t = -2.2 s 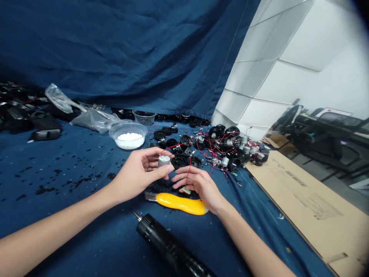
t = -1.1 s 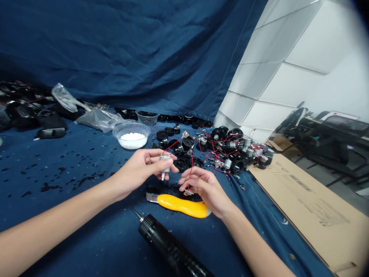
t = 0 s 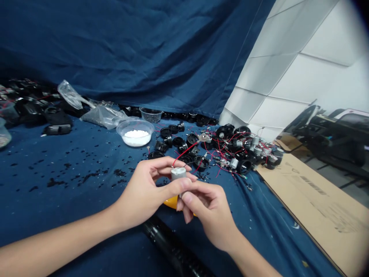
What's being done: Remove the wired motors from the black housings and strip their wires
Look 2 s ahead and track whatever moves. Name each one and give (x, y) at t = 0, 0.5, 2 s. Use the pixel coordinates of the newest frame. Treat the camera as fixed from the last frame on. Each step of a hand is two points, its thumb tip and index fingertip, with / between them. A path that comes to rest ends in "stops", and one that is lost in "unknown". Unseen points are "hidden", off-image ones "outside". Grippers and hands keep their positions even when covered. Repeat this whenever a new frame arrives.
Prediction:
small silver motor with red wires: (178, 176) (179, 178) (106, 204)
yellow utility knife: (174, 203) (174, 203) (182, 179)
left hand: (192, 182)/(189, 173) (192, 180)/(189, 174) (111, 194)/(123, 206)
right hand: (180, 194)/(174, 197) (176, 193)/(177, 209) (165, 184)/(168, 176)

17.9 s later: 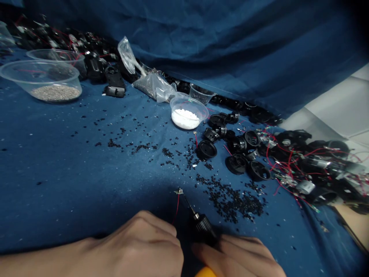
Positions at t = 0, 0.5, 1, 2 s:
small silver motor with red wires: hidden hidden (178, 216) (177, 235)
yellow utility knife: hidden hidden (250, 226) (220, 250)

